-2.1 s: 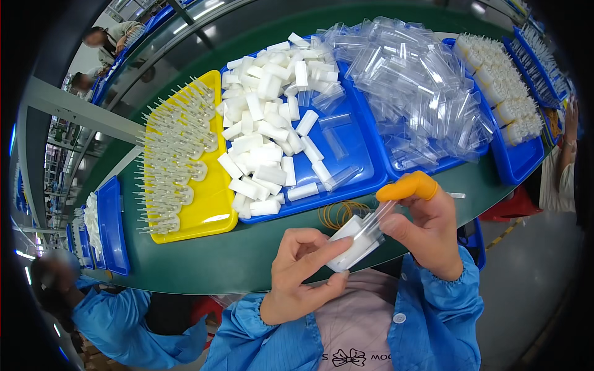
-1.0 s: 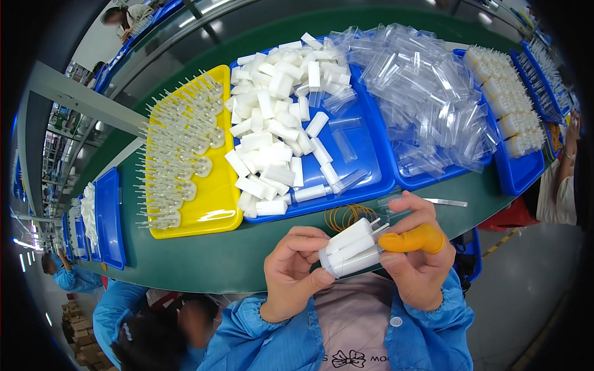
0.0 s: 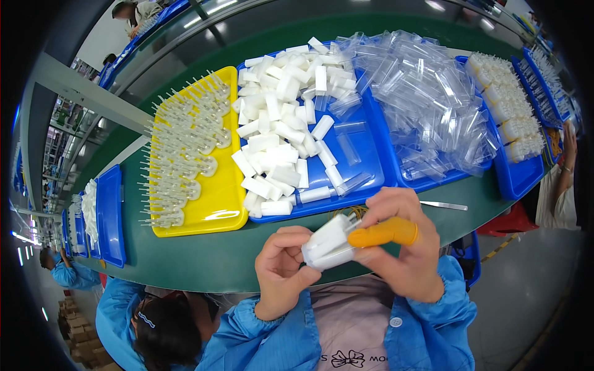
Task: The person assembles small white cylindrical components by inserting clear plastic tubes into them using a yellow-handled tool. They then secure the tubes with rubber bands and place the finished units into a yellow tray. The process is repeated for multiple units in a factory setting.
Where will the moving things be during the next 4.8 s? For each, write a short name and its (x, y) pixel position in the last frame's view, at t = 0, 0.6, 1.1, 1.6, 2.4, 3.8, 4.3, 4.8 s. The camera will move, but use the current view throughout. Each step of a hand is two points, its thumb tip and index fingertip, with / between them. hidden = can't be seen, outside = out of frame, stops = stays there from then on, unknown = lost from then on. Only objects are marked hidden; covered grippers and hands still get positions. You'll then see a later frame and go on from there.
white cylindrical pin assembly: (330, 243) (305, 225) (330, 230) (334, 233) (345, 243) (343, 226) (351, 229) (319, 196)
clear plastic sleeve: (355, 184) (357, 179) (368, 196) (362, 205) (367, 233) (352, 228) hidden hidden
left hand: (319, 274)/(304, 236) (292, 250)/(277, 219) (325, 262)/(302, 236) (333, 262)/(321, 226) (337, 272)/(330, 239) (330, 253)/(316, 201) (345, 259)/(337, 200) (319, 246)/(294, 197)
right hand: (356, 254)/(361, 231) (356, 196)/(351, 169) (368, 194)/(378, 165) (362, 209)/(374, 180) (370, 236)/(384, 202) (347, 260)/(356, 202) (345, 246)/(346, 203) (349, 159)/(349, 130)

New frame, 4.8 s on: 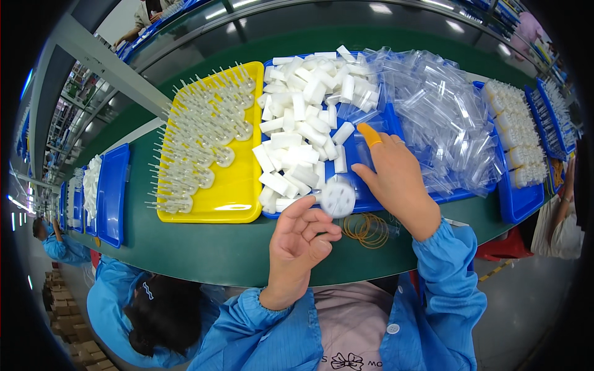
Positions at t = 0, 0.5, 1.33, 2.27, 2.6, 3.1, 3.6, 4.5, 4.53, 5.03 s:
white cylindrical pin assembly: (337, 198) (348, 174) (340, 197) (350, 214) (358, 224) (361, 247) (367, 268) (363, 271) (363, 271) (356, 252)
clear plastic sleeve: (363, 155) (378, 159) (414, 168) (393, 193) (400, 207) (402, 242) (405, 262) (400, 272) (401, 272) (398, 241)
left hand: (332, 246)/(311, 197) (359, 203)/(349, 145) (333, 225)/(320, 180) (342, 240)/(334, 202) (346, 247)/(343, 206) (341, 266)/(349, 221) (352, 279)/(364, 242) (361, 278)/(370, 254) (361, 278)/(370, 254) (362, 267)/(363, 249)
right hand: (365, 167)/(368, 139) (360, 168)/(357, 145) (423, 167)/(422, 135) (401, 202)/(404, 165) (418, 214)/(420, 195) (420, 255)/(422, 240) (423, 268)/(428, 254) (411, 288)/(410, 283) (412, 286)/(414, 275) (415, 258)/(417, 230)

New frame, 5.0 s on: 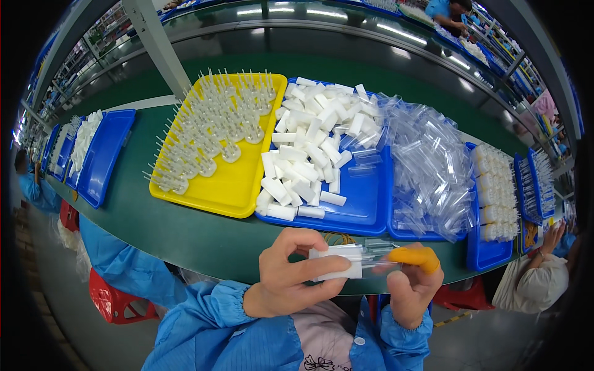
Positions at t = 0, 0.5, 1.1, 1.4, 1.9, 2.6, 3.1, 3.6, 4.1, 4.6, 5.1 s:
white cylindrical pin assembly: (338, 262) (331, 263) (344, 258) (347, 263) (287, 243) (271, 234) (279, 246) (333, 291) (324, 281) (313, 254) (329, 283)
clear plastic sleeve: (376, 258) (367, 258) (363, 240) (356, 263) hidden hidden hidden hidden hidden hidden hidden
yellow rubber band: hidden hidden hidden hidden hidden hidden (350, 251) (352, 276) (338, 281) (313, 270) (341, 276)
left hand: (340, 276)/(345, 259) (319, 287)/(318, 245) (333, 277)/(331, 264) (327, 273)/(336, 265) (292, 249)/(317, 212) (299, 252)/(287, 227) (309, 267)/(302, 228) (339, 300)/(341, 279) (338, 296)/(336, 269) (327, 268)/(333, 245) (324, 286)/(347, 241)
right hand: (387, 276)/(392, 253) (380, 267)/(385, 246) (331, 279)/(372, 225) (334, 283)/(358, 238) (349, 279)/(368, 242) (372, 262)/(379, 250) (355, 250)/(361, 246) (354, 282)/(355, 268) (332, 308)/(335, 297) (331, 304)/(336, 290) (352, 296)/(347, 260)

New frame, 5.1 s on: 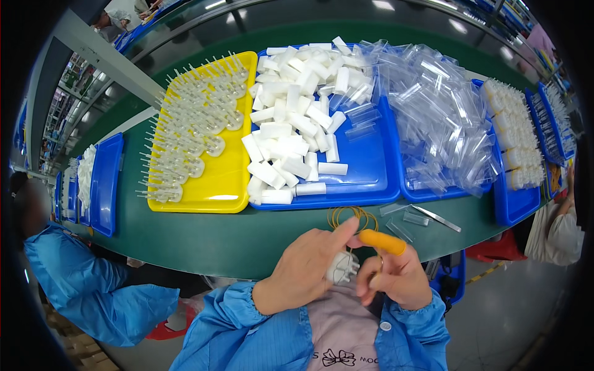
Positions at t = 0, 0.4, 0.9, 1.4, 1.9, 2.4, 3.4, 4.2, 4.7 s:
white cylindrical pin assembly: (342, 268) (340, 260) (325, 243) (334, 251) (356, 258) (352, 262) (351, 260) (355, 261) (350, 258)
yellow rubber band: (354, 258) (329, 271) (322, 257) (334, 257) (352, 268) (345, 264) (344, 263) (347, 270) (342, 271)
metal tweezers: (436, 218) (436, 218) (434, 225) (469, 229) (453, 226) (431, 243) (431, 234) (431, 230) (430, 269)
left hand: (339, 271)/(353, 218) (357, 280)/(359, 219) (343, 270)/(341, 222) (322, 248)/(354, 220) (354, 274)/(369, 232) (361, 286)/(362, 232) (362, 286)/(359, 232) (360, 281)/(359, 233) (351, 283)/(357, 235)
right hand: (370, 279)/(358, 239) (369, 272)/(380, 242) (446, 236)/(453, 228) (460, 228)/(461, 224) (439, 235)/(425, 226) (390, 252)/(390, 244) (402, 243)/(394, 237) (412, 237)/(401, 233) (383, 262)/(384, 253)

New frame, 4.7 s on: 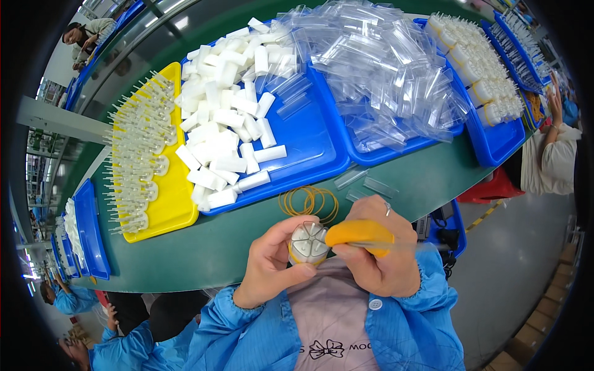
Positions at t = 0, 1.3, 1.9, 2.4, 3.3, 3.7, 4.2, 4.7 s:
white cylindrical pin assembly: (308, 245) (310, 244) (310, 242) (309, 247) (321, 245) (309, 241) (317, 243) (317, 251)
yellow rubber band: (303, 261) (309, 257) (311, 255) (308, 256) (322, 253) (310, 244) (318, 248) (318, 259)
metal tweezers: (392, 246) (376, 194) (373, 188) (395, 189) (350, 208) (395, 181) (362, 183) (377, 192)
left hand: (313, 272)/(311, 217) (307, 250)/(318, 216) (302, 242)/(321, 212) (297, 225)/(335, 225) (308, 237)/(331, 218) (286, 219)/(330, 212) (296, 231)/(334, 218) (294, 244)/(335, 222)
right hand: (336, 246)/(335, 235) (350, 213)/(339, 215) (354, 203)/(342, 206) (368, 203)/(354, 202) (335, 228)/(338, 219) (379, 192)/(363, 188) (348, 199)/(337, 203) (360, 208)/(350, 208)

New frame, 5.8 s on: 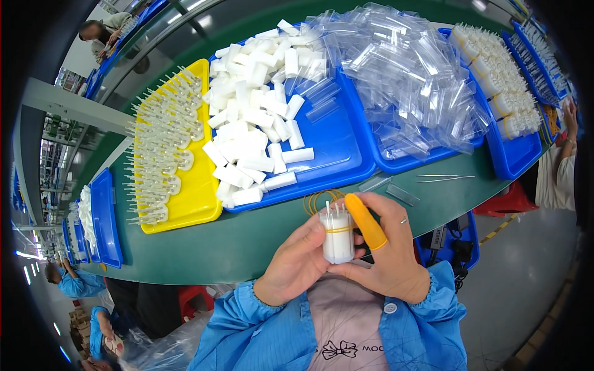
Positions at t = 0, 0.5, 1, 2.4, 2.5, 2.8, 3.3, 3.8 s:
white cylindrical pin assembly: (338, 235) (346, 241) (348, 248) (349, 251) (351, 252) (349, 245) (351, 249) (360, 246)
yellow rubber band: (338, 230) (346, 234) (348, 243) (350, 247) (352, 247) (350, 239) (352, 244) (353, 263)
left hand: (321, 221)/(346, 203) (331, 237)/(362, 218) (336, 250)/(360, 218) (329, 240)/(363, 222) (325, 239)/(365, 223) (338, 243)/(357, 215) (337, 247)/(360, 224) (341, 258)/(368, 224)
right hand: (339, 266)/(351, 209) (344, 268)/(354, 216) (342, 275)/(356, 218) (341, 278)/(356, 223) (342, 279)/(357, 223) (343, 274)/(357, 220) (344, 274)/(354, 223) (370, 281)/(370, 198)

